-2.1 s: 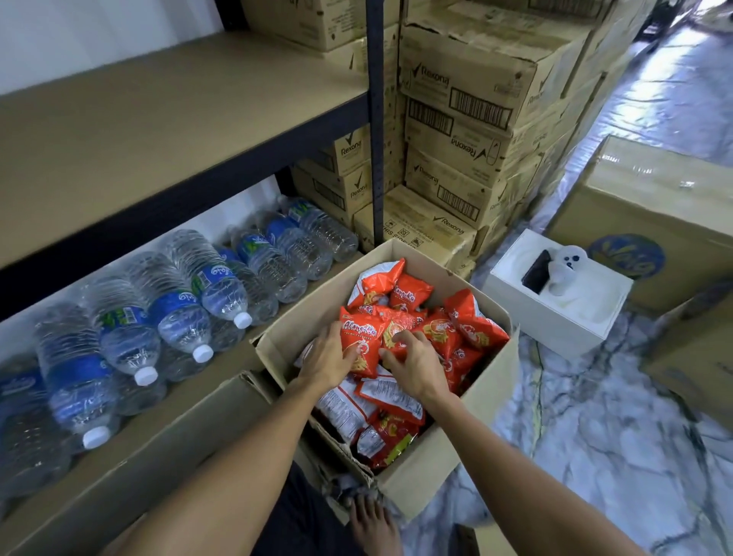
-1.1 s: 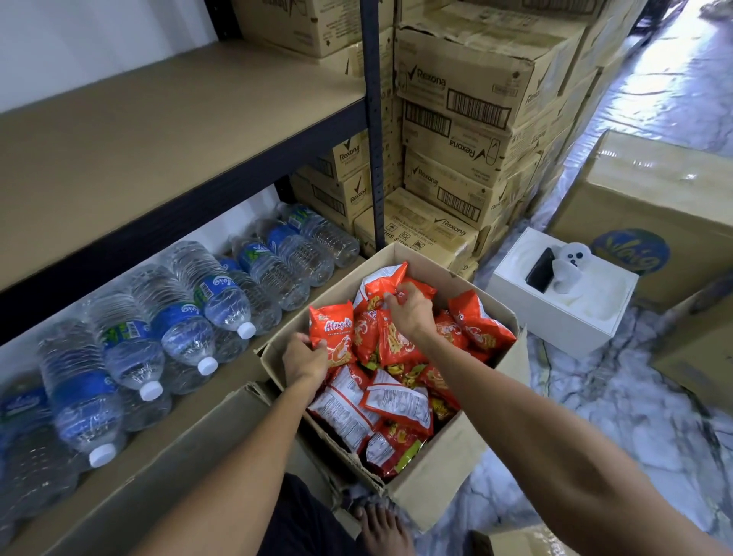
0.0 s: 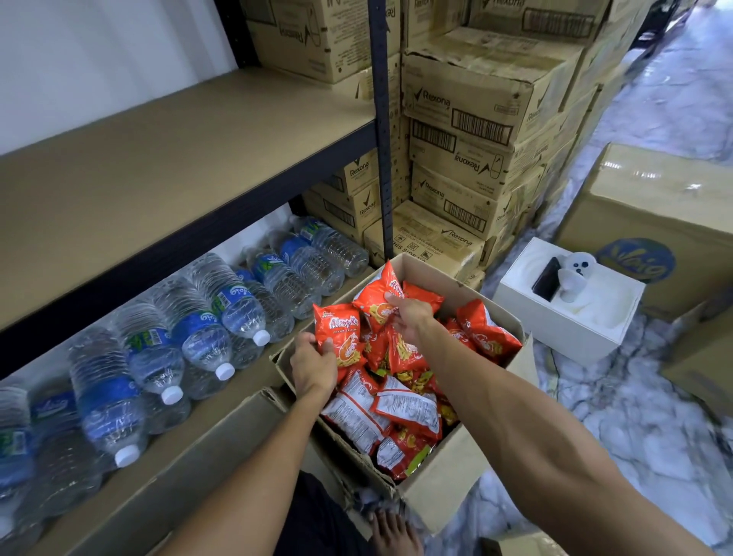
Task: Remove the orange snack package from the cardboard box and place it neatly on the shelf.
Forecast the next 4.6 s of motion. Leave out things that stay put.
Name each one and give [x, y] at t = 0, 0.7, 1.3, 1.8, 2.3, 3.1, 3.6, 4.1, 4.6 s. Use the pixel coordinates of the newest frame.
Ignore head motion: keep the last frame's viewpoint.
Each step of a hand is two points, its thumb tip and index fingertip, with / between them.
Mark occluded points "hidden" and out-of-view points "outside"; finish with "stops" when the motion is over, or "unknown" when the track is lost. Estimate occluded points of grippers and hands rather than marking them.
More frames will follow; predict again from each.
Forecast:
orange snack package: [339, 332] [313, 296] [63, 249] outside outside outside outside outside outside
orange snack package: [379, 297] [395, 295] [203, 227] outside outside outside outside outside outside
left hand: [326, 338]/[317, 341] [291, 301]/[283, 299] outside outside outside outside outside outside outside
right hand: [382, 296]/[395, 302] [384, 296]/[402, 290] [183, 219]/[210, 195] outside outside outside outside outside outside

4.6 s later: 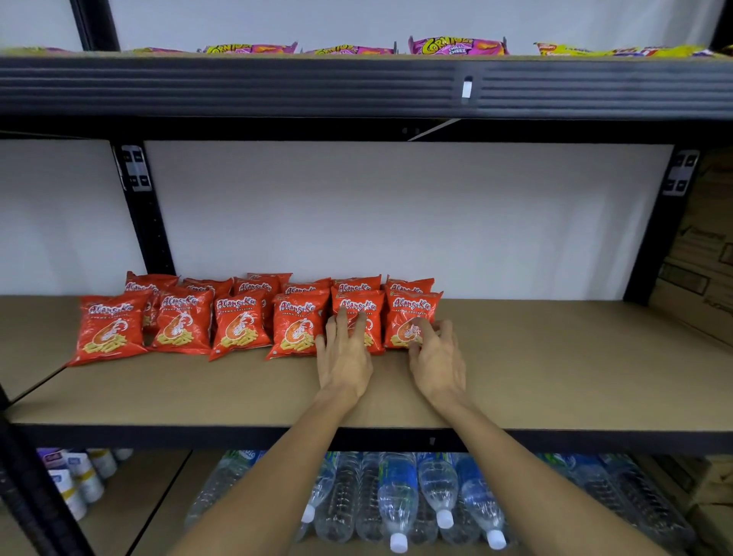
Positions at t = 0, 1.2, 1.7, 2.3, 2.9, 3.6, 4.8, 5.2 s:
left hand: [360, 345]/[358, 306] [397, 347]/[398, 311] [620, 406]/[614, 413] outside outside outside outside outside
right hand: [416, 343]/[416, 321] [446, 339]/[447, 326] [670, 423]/[687, 464] outside outside outside outside outside

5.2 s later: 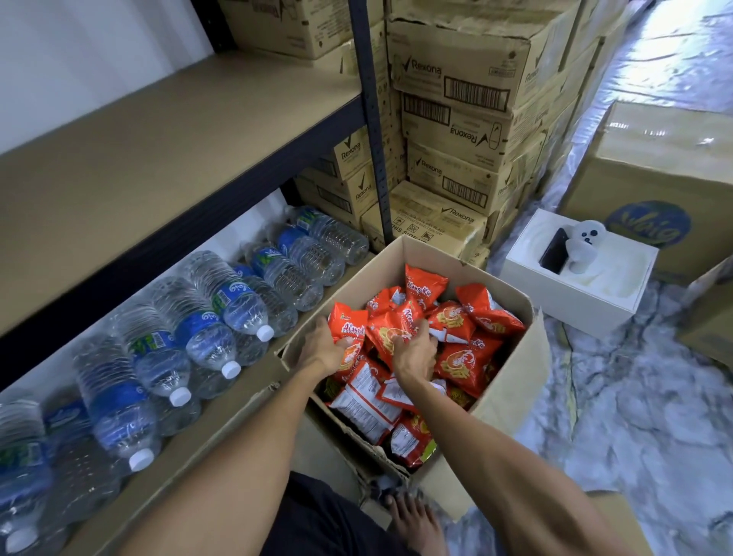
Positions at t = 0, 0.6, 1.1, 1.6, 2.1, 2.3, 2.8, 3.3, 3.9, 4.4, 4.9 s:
orange snack package: [347, 331] [331, 316] [151, 310] outside hidden hidden hidden hidden hidden hidden hidden
orange snack package: [393, 330] [385, 325] [306, 280] outside outside outside outside outside outside outside outside
left hand: [349, 339]/[326, 321] [337, 311]/[311, 292] [180, 284]/[147, 252] outside outside unknown
right hand: [399, 338]/[416, 324] [384, 341]/[422, 309] [304, 286]/[321, 259] outside outside outside outside outside outside outside outside

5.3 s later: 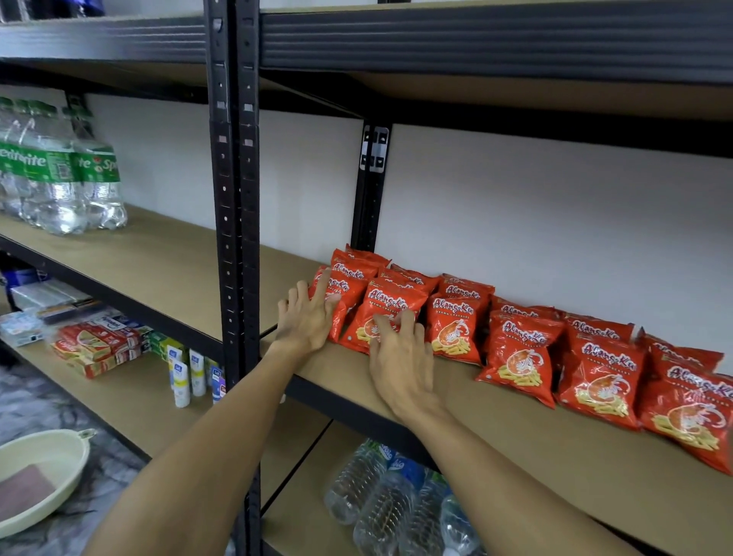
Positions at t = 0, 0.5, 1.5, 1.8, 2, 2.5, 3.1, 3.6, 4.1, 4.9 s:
left hand: [337, 294]/[324, 271] [337, 288]/[323, 267] outside outside unknown
right hand: [377, 340]/[380, 314] [387, 339]/[390, 316] outside outside unknown

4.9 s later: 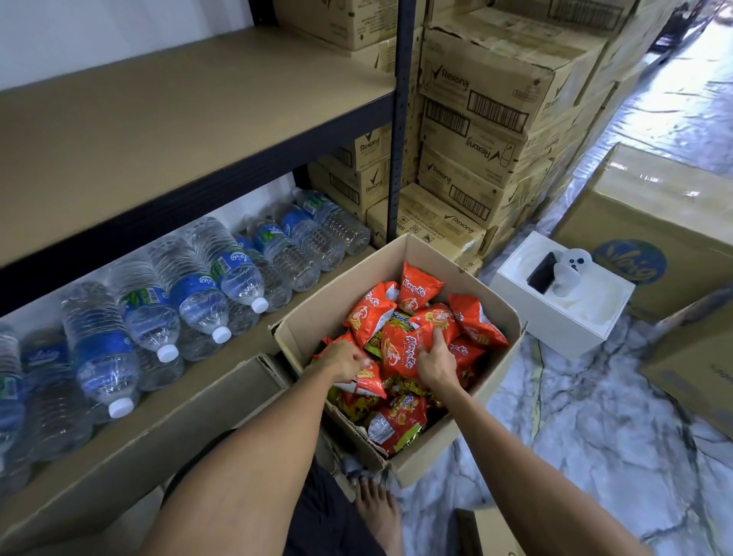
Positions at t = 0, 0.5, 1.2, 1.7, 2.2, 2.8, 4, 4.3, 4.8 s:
orange snack package: [355, 369] [351, 331] [287, 249] [67, 161] outside outside outside outside outside
orange snack package: [403, 345] [404, 343] [368, 245] [264, 164] outside outside outside outside outside
left hand: [370, 362]/[362, 359] [350, 345]/[330, 302] [311, 255]/[263, 190] [166, 183]/[67, 79] outside outside outside outside outside
right hand: [421, 345]/[433, 326] [394, 354]/[428, 322] [362, 245]/[394, 222] [263, 159]/[296, 141] outside outside outside outside outside

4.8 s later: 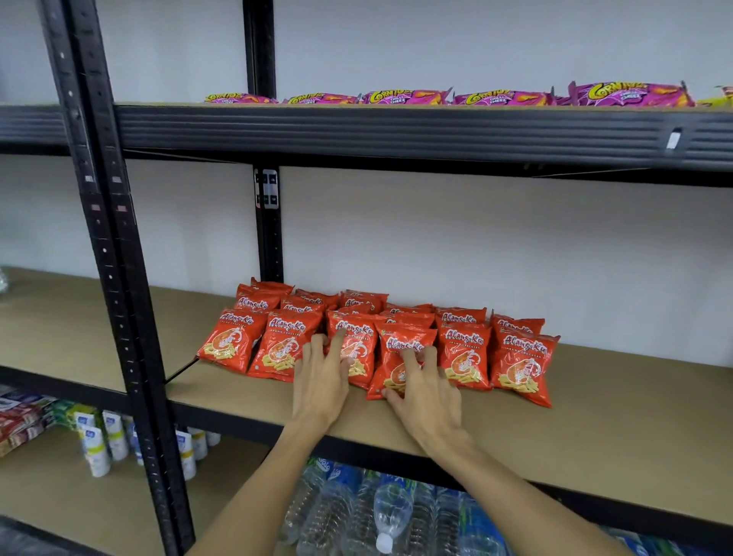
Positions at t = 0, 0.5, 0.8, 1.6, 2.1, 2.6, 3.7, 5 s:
orange snack package: [352, 347] [349, 346] [350, 347] [377, 364] hidden hidden hidden hidden
orange snack package: [401, 360] [400, 358] [402, 360] [431, 376] hidden hidden hidden hidden
left hand: [345, 363]/[338, 333] [337, 365]/[334, 332] [335, 369]/[333, 338] [630, 405]/[626, 391] outside outside outside outside
right hand: [386, 387]/[406, 348] [383, 385]/[404, 343] [388, 381]/[409, 344] [695, 430]/[697, 418] outside outside outside outside

